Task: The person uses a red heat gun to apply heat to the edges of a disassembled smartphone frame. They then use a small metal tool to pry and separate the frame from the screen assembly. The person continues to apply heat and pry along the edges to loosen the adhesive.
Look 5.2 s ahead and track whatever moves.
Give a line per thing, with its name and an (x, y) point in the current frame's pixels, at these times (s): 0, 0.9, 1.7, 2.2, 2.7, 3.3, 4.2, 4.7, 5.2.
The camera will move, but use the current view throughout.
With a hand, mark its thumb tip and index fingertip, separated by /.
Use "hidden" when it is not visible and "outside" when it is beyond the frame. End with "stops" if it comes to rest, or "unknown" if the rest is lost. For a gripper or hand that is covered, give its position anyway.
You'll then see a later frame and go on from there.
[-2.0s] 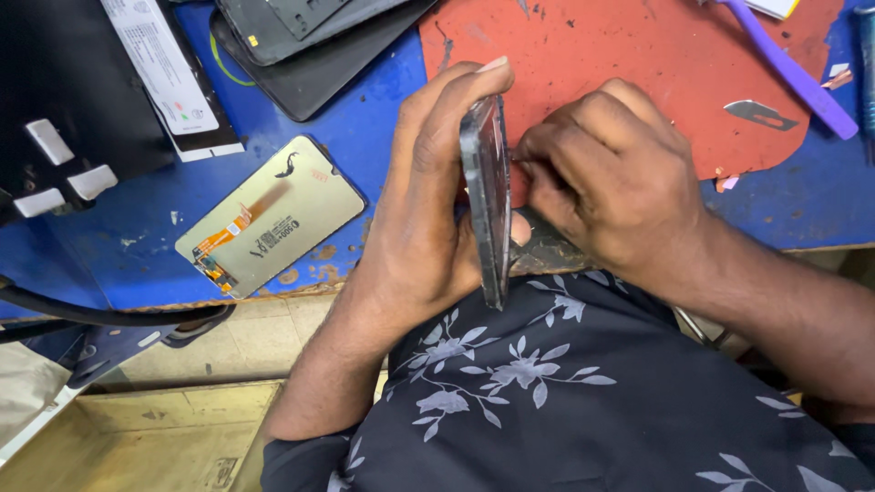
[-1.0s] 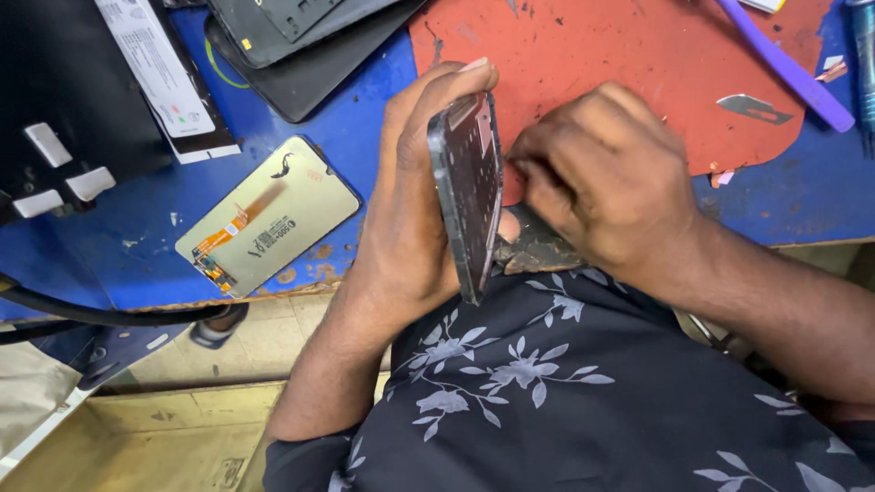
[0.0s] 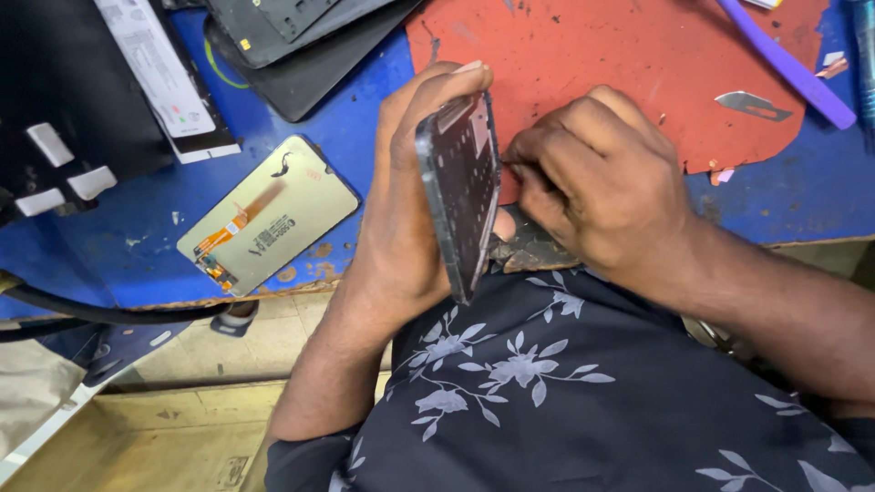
black smartphone frame: (459, 194) (456, 191) (457, 189) (458, 189) (451, 187) (445, 186) (340, 180) (366, 183) (403, 181)
red handheld tool with metal rod tip: hidden hidden hidden hidden hidden hidden outside (641, 221) (615, 242)
small flat rectangular metal blade: (506, 163) (505, 144) (504, 152) (506, 145) (504, 162) (506, 164) (563, 157) stops
left hand: (531, 218)/(452, 92) (530, 215)/(451, 92) (530, 211)/(450, 93) (529, 213)/(451, 91) (530, 208)/(451, 88) (525, 217)/(451, 91) (322, 313)/(373, 68) (320, 289)/(428, 139) (348, 277)/(446, 152)
right hand: (521, 177)/(523, 150) (515, 159)/(517, 135) (513, 168)/(514, 140) (516, 164)/(515, 136) (520, 175)/(515, 148) (535, 159)/(532, 145) (744, 121)/(795, 43) (628, 239)/(629, 188) (602, 246)/(600, 203)

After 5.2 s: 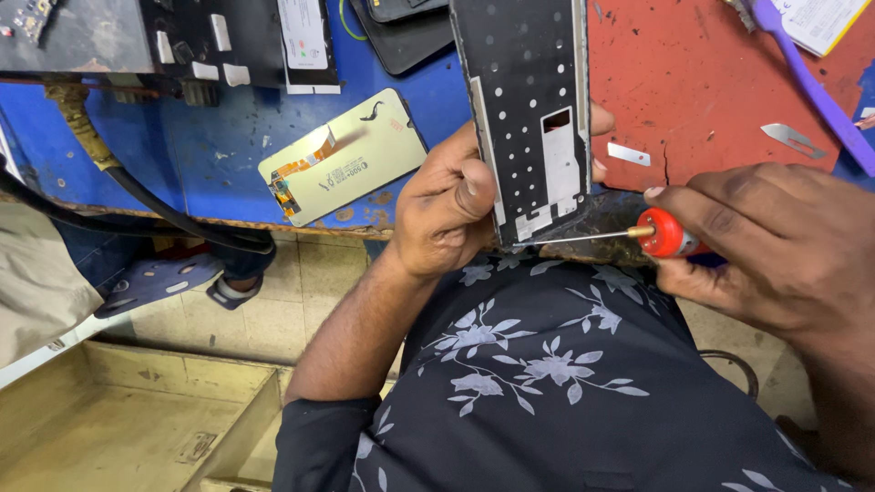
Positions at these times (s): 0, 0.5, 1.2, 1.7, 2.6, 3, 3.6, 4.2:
black smartphone frame: (526, 116) (498, 106) (451, 102) (451, 110) (449, 134) (449, 126) (456, 122) (521, 136)
red handheld tool with metal rod tip: (673, 234) (657, 240) (685, 238) (680, 240) (668, 250) (678, 255) (712, 227) (684, 245)
left hand: (469, 181)/(555, 111) (457, 177)/(527, 81) (450, 207)/(488, 61) (472, 216)/(446, 32) (499, 219)/(436, 29) (491, 217)/(445, 28) (438, 224)/(494, 63) (435, 165)/(539, 125)
right hand: (657, 239)/(668, 194) (647, 255)/(659, 202) (645, 246)/(672, 198) (650, 250)/(677, 202) (642, 261)/(664, 211) (654, 263)/(681, 214) (686, 229)/(718, 191) (679, 237)/(678, 205)

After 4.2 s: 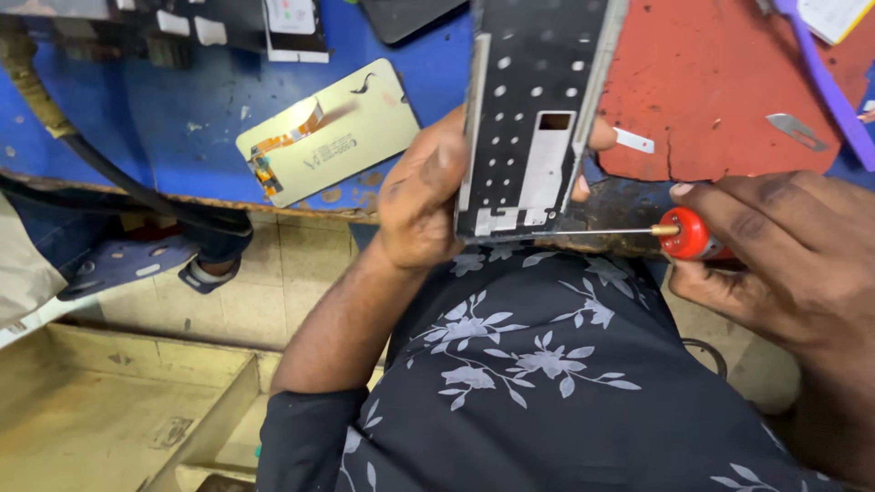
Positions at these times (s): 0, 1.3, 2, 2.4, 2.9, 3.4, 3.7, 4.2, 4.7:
black smartphone frame: (536, 112) (533, 120) (477, 108) (463, 101) (458, 104) (489, 114) (509, 120) (542, 126) (544, 110)
red handheld tool with metal rod tip: (692, 236) (624, 251) (601, 253) (646, 232) (656, 232) (663, 237) (658, 243) (648, 249) (648, 241)
left hand: (444, 139)/(553, 103) (444, 124)/(550, 111) (401, 145)/(517, 79) (384, 138)/(499, 65) (364, 124)/(495, 75) (402, 133)/(538, 92) (418, 141)/(546, 107) (452, 151)/(560, 130) (456, 149)/(557, 108)
right hand: (687, 228)/(689, 195) (606, 253)/(620, 207) (584, 259)/(603, 212) (610, 248)/(636, 199) (631, 236)/(659, 196) (654, 237)/(665, 197) (651, 240)/(658, 205) (647, 246)/(649, 207) (626, 255)/(641, 194)

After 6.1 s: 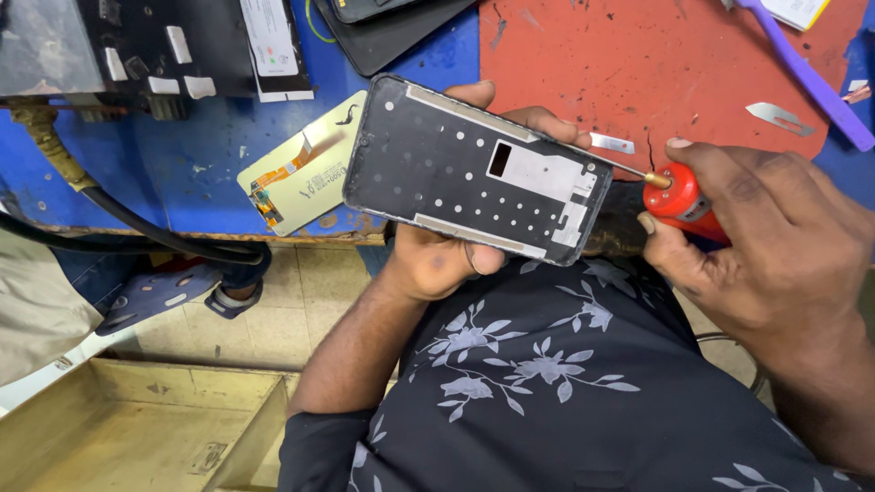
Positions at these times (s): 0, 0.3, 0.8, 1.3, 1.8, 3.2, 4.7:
red handheld tool with metal rod tip: (681, 200) (681, 201) (694, 203) (719, 206) (722, 209) (702, 213) (677, 208)
left hand: (494, 260)/(483, 77) (494, 259)/(480, 79) (488, 256)/(468, 72) (483, 246)/(465, 69) (481, 248)/(462, 87) (491, 256)/(471, 89) (497, 263)/(514, 97)
right hand: (645, 206)/(688, 146) (644, 209)/(687, 151) (671, 213)/(702, 154) (686, 215)/(726, 156) (686, 219)/(728, 163) (678, 224)/(709, 165) (641, 226)/(687, 160)

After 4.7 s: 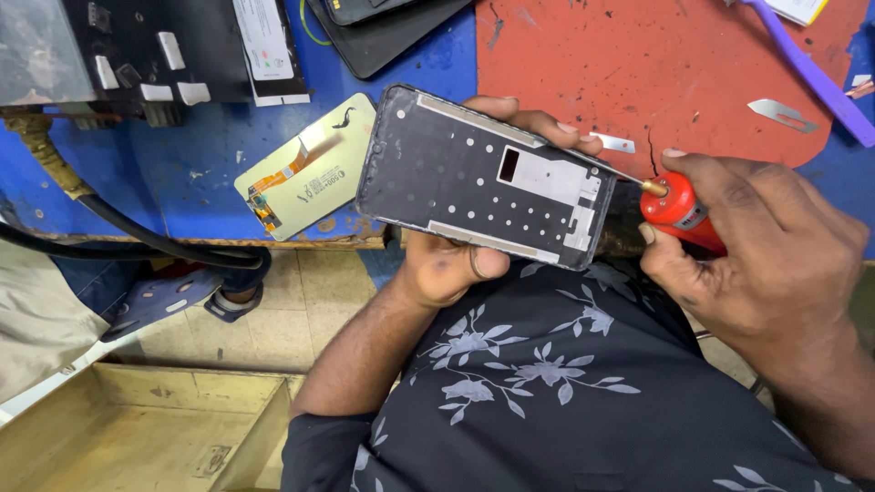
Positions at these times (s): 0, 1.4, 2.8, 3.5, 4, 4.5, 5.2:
black smartphone frame: (484, 178) (526, 191) (506, 220) (508, 228) stops
red handheld tool with metal rod tip: (677, 208) (663, 203) (693, 170) (683, 175) (679, 180) (669, 178) (709, 177)
left hand: (494, 267)/(509, 99) (552, 286)/(577, 170) (499, 206)/(564, 122) (511, 218)/(568, 137) (508, 215)/(568, 148) (511, 222)/(570, 149) (499, 217)/(577, 125)
right hand: (641, 227)/(686, 159) (630, 221)/(674, 148) (675, 181)/(700, 123) (660, 181)/(689, 131) (647, 186)/(682, 132) (642, 191)/(672, 132) (670, 186)/(698, 126)

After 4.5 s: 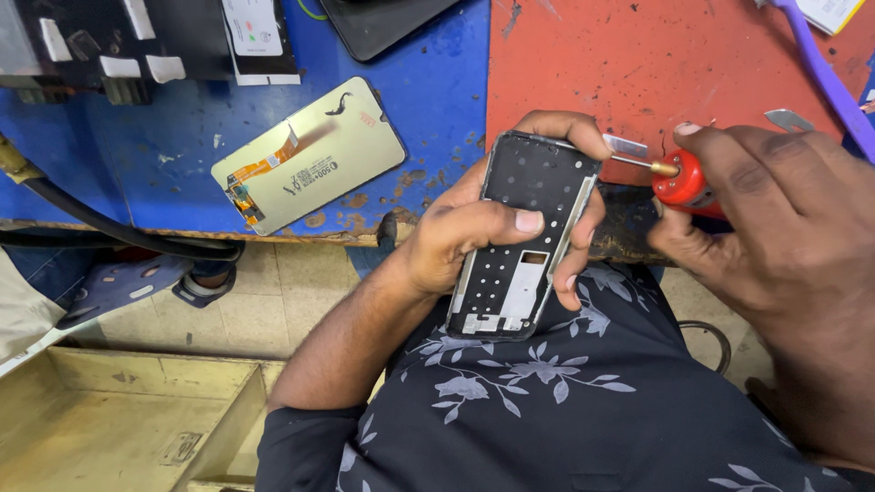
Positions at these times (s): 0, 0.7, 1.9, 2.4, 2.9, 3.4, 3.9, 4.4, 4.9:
black smartphone frame: (522, 235) (521, 233) (523, 235) (524, 239) (522, 235) (516, 209) (538, 224) (532, 234) (534, 235)
red handheld tool with metal rod tip: (686, 183) (727, 184) (675, 194) (667, 191) (704, 190) (772, 170) (649, 191) stops
left hand: (529, 225)/(590, 149) (518, 221)/(598, 123) (529, 225)/(587, 147) (530, 235)/(587, 161) (524, 231)/(590, 150) (431, 123)/(568, 72) (470, 142)/(568, 136) (461, 152)/(566, 154) (458, 154)/(571, 151)
right hand: (656, 194)/(695, 136) (684, 190)/(721, 131) (651, 212)/(682, 150) (643, 208)/(674, 144) (661, 201)/(695, 136) (716, 193)/(764, 130) (605, 207)/(657, 137) (617, 195)/(646, 145) (620, 202)/(652, 151)

